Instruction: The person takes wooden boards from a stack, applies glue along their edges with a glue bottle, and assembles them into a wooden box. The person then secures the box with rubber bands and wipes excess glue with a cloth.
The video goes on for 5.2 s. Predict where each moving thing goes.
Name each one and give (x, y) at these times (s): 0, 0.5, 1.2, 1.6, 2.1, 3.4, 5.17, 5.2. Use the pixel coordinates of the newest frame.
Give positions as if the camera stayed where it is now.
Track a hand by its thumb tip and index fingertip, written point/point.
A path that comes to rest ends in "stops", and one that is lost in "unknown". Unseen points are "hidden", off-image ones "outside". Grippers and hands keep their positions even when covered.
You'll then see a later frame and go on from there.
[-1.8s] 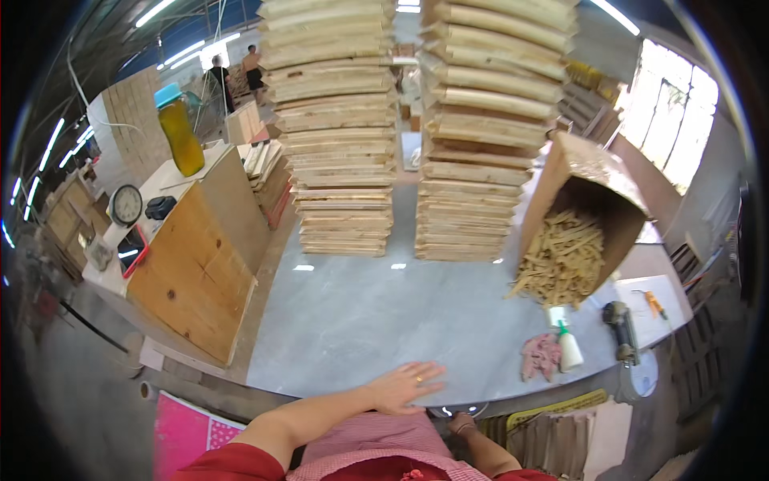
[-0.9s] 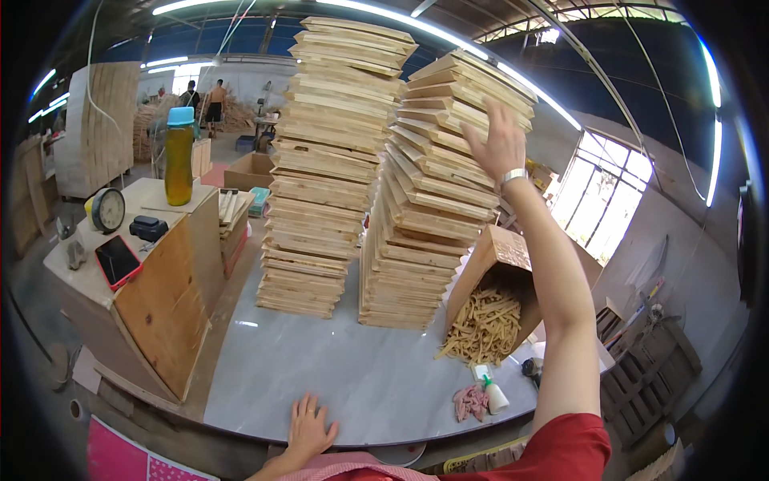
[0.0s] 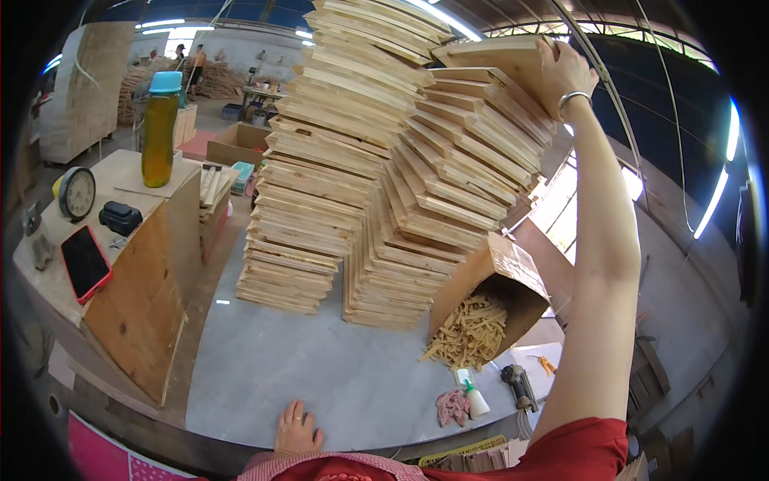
knotty wooden board: (495, 53) (523, 58) (436, 327) (380, 425) (312, 400) (276, 403) stops
knotty wooden board: (495, 64) (519, 71) hidden hidden hidden hidden hidden hidden
tall stack of wooden boards: (445, 198) (445, 198) (445, 198) (445, 198) (445, 198) (415, 233) (429, 356) (429, 356)
left hand: (320, 433)/(310, 417) (317, 429)/(307, 412) (552, 433)/(559, 358) (320, 445)/(331, 437) (231, 414)/(239, 402) (344, 319)/(329, 308) (384, 430)/(388, 429) (390, 438)/(392, 437)
right hand: (538, 42)/(552, 46) (552, 73)/(574, 48) (517, 386)/(562, 352) (339, 462)/(345, 445) (315, 450)/(318, 430) (386, 323)/(411, 311) (362, 353)/(367, 342) (364, 357)/(368, 345)

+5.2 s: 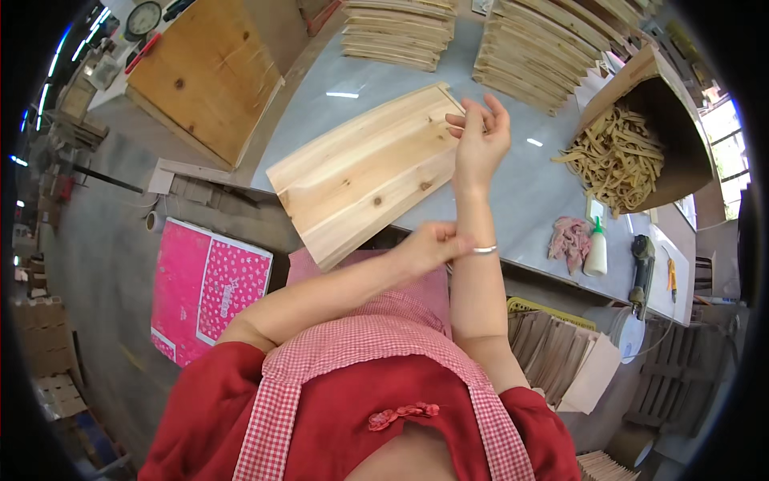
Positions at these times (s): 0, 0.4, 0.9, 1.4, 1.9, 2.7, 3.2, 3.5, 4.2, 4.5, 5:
knotty wooden board: (367, 172) (369, 171) (355, 176) (361, 142) (377, 166) hidden hidden hidden (478, 203) stops
knotty wooden board: hidden hidden (373, 229) (373, 229) (393, 207) (426, 171) (427, 154) (429, 154) (423, 153) stops
left hand: (473, 229)/(480, 234) (298, 214)/(290, 196) (285, 229)/(285, 219) (268, 188)/(278, 170) (295, 227)/(322, 217) (340, 151)/(348, 150) (333, 150)/(323, 138) (354, 178)/(356, 174) (356, 201)/(338, 171) (361, 203)/(339, 173) (357, 210)/(339, 186)
right hand: (470, 103)/(482, 95) (461, 125)/(476, 114) (435, 115)/(460, 101) (504, 111)/(526, 102) (518, 202)/(534, 191) (537, 226)/(553, 215) (526, 154)/(541, 146) (507, 134)/(523, 136) (495, 129)/(509, 129) (497, 128)/(511, 127) (502, 135)/(521, 126)

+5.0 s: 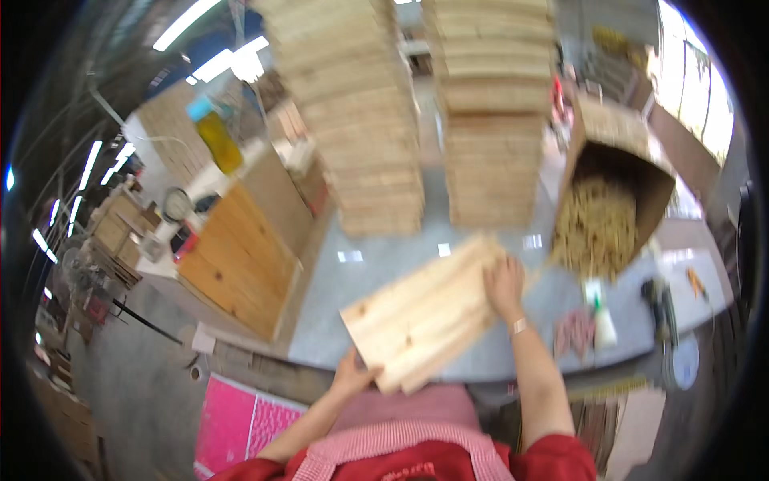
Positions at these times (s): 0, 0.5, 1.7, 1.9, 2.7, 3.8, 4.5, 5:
knotty wooden board: (423, 313) (440, 346) stops
cross-braced wooden board: hidden outside outside outside (342, 282) (390, 339) (368, 324) (378, 334)
cross-braced wooden board: hidden outside outside outside (381, 327) (403, 381) (374, 369) (374, 369)
left hand: (380, 368)/(363, 350) (307, 37)/(292, 25) outside outside (251, 319)/(271, 306) (326, 372)/(327, 372) (308, 369)/(307, 356) (320, 381)/(334, 367)
right hand: (488, 269)/(502, 253) (497, 340)/(507, 326) (499, 339)/(508, 324) (500, 338)/(508, 324) (520, 330)/(525, 320) (456, 270)/(463, 257) (472, 264)/(472, 252) (503, 277)/(510, 273)

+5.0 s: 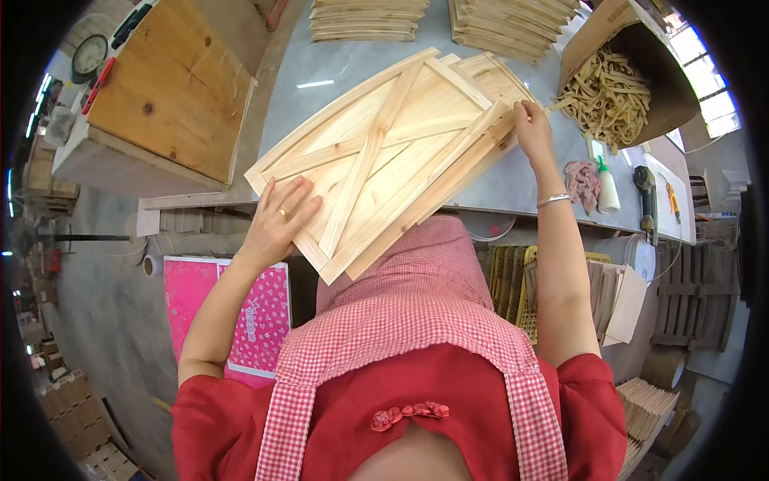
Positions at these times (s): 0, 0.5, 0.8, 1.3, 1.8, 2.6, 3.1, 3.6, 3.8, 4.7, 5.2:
cross-braced wooden board: (373, 150) (367, 116) (434, 181) (426, 163) (432, 165) (440, 144) stops
cross-braced wooden board: (421, 198) (356, 92) (389, 116) (401, 121) (400, 123) (396, 120) (368, 123) (376, 125) (371, 128) (378, 122) (390, 118)
left hand: (301, 224)/(319, 201) (281, 208)/(271, 175) (293, 172)/(292, 156) (305, 154)/(284, 144) (327, 189)/(325, 185) (323, 168)/(315, 165) (288, 180)/(281, 171) (291, 171)/(281, 161) (292, 166)/(283, 158) (302, 154)/(279, 130) (415, 110)/(411, 88)
right hand: (519, 104)/(522, 102) outside/(540, 11) (489, 26)/(502, 32) (480, 76)/(491, 72) (462, 73)/(473, 66) (468, 74)/(481, 70) (446, 77)/(463, 69) (459, 78)/(479, 73) (463, 80)/(479, 78) (561, 139)/(574, 136) (596, 198)/(616, 196)

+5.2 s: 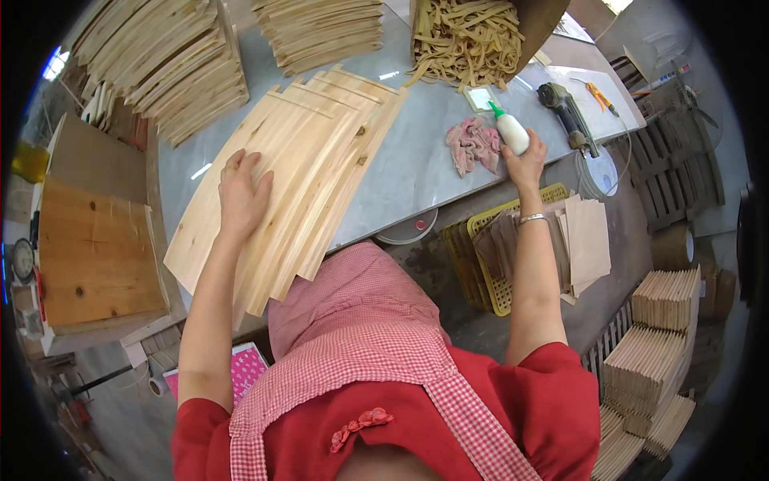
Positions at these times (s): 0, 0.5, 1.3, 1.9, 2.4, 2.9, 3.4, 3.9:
white glue bottle with green nozzle: (511, 131) (441, 84) (375, 70) (373, 69) (374, 67) (415, 82) (369, 78) (400, 87)
left hand: (266, 176)/(255, 156) (276, 163)/(265, 146) unknown
right hand: (505, 145)/(527, 131) (453, 87)/(457, 94) (366, 74)/(393, 68) (366, 61)/(393, 67) (365, 65)/(394, 58) (412, 79)/(435, 72) (371, 66)/(390, 71) (397, 81)/(420, 78)

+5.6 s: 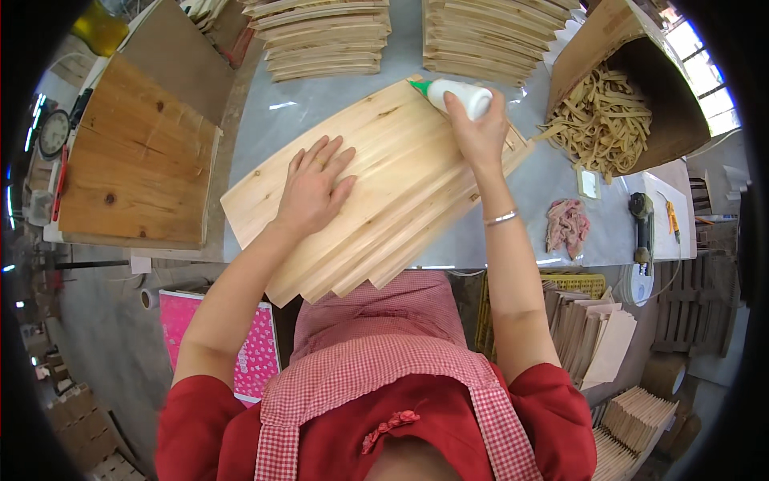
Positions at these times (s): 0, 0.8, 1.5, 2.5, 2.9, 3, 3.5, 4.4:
white glue bottle with green nozzle: (457, 97) (515, 189) (479, 217) (377, 285) (527, 195) (529, 188) (497, 221) (359, 317)
right hand: (450, 100)/(483, 95) (526, 188)/(528, 192) (487, 218)/(495, 220) (385, 291)/(402, 270) (538, 198)/(535, 204) (539, 190)/(537, 197) (504, 221)/(510, 223) (364, 317)/(382, 291)

